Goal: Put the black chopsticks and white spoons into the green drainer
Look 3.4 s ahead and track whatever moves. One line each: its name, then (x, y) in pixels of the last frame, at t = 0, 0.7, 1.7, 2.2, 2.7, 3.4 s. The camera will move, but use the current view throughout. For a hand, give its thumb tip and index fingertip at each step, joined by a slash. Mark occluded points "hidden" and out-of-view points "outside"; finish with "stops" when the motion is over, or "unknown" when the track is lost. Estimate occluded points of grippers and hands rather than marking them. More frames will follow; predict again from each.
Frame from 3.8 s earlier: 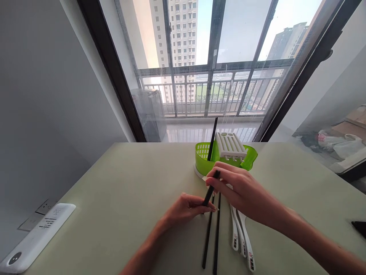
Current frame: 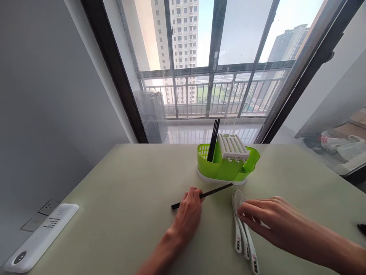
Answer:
pair of black chopsticks: (202, 196) (223, 202) (247, 122) (211, 142) (214, 139) (214, 139)
left hand: (201, 198)/(204, 199) (223, 211)/(228, 213) (222, 217)/(219, 201) (222, 215)/(219, 208) (220, 212)/(220, 209) (219, 209)/(219, 210)

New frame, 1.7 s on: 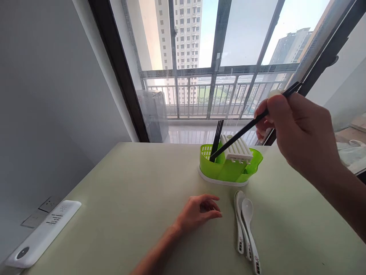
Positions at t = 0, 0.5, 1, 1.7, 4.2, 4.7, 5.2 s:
pair of black chopsticks: (254, 122) (214, 142) (217, 137) stops
white spoon: (250, 231) (250, 231) (250, 231) (250, 231) (216, 154) (216, 158) (217, 160)
left hand: (224, 217)/(221, 201) (224, 215)/(221, 208) (222, 211)/(221, 209) (221, 209)/(221, 210) unknown
right hand: (267, 99)/(255, 122) (208, 126)/(211, 134) (214, 125)/(215, 118) (244, 190)/(242, 191) (221, 152)/(216, 154) (224, 157)/(221, 160) (239, 190)/(233, 189)

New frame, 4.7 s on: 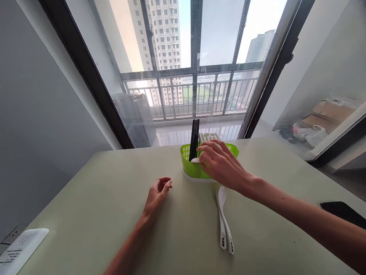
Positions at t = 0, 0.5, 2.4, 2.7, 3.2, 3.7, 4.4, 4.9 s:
white spoon: (225, 219) (225, 219) hidden (182, 155) (186, 158) stops
white spoon: (221, 222) (221, 222) (221, 222) (221, 222) (221, 222) (221, 222) (213, 215) (211, 145)
left hand: (172, 180)/(172, 181) (171, 182)/(171, 183) (175, 187)/(176, 187) (175, 188)/(178, 188) stops
right hand: (203, 159)/(200, 162) (220, 189)/(215, 188) unknown

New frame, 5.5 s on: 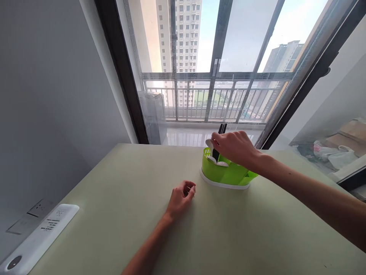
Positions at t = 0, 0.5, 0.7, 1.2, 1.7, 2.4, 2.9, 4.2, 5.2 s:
green drainer: (229, 170) (229, 170) (229, 170) (229, 170) (249, 162) (278, 157) (282, 157) stops
white spoon: (210, 144) (206, 151) (205, 153) (259, 142) stops
right hand: (213, 141)/(217, 143) (204, 150)/(210, 151) (205, 149)/(214, 154) (219, 149)/(217, 149) (244, 139)/(241, 138) (282, 131)/(278, 132) (247, 170)/(246, 173) (222, 188)/(226, 195) (222, 189)/(225, 196)

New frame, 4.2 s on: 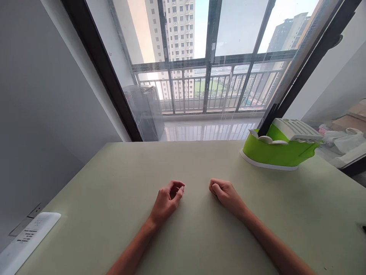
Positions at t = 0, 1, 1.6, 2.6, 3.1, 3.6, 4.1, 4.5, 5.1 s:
right hand: (213, 187)/(218, 194) (213, 187)/(216, 195) (212, 188)/(214, 195) (213, 187)/(214, 195) (213, 187)/(214, 194) (213, 187)/(213, 195) (214, 184)/(211, 190) (234, 142)/(230, 139) (285, 131)/(295, 120)

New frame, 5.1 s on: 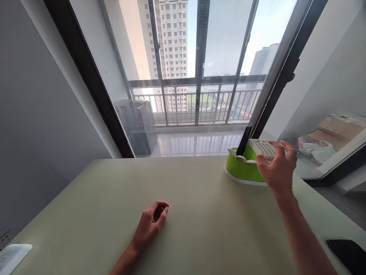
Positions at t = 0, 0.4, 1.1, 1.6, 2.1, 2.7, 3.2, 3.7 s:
green drainer: (253, 166) (253, 166) (237, 171) (214, 182) (201, 197) stops
pair of black chopsticks: (244, 142) (244, 142) (244, 142) (244, 142) (244, 142) (244, 142) (188, 171) (122, 162)
pair of black chopsticks: (245, 143) (245, 143) (245, 143) (245, 143) (245, 143) (245, 143) (190, 171) (122, 165)
pair of black chopsticks: (242, 141) (242, 141) (242, 141) (242, 141) (242, 141) (242, 141) (186, 171) (123, 159)
right hand: (259, 153)/(267, 143) (258, 154)/(267, 147) (241, 161)/(252, 153) (216, 174)/(225, 164) (209, 195)/(212, 184) (216, 272)/(207, 238) unknown

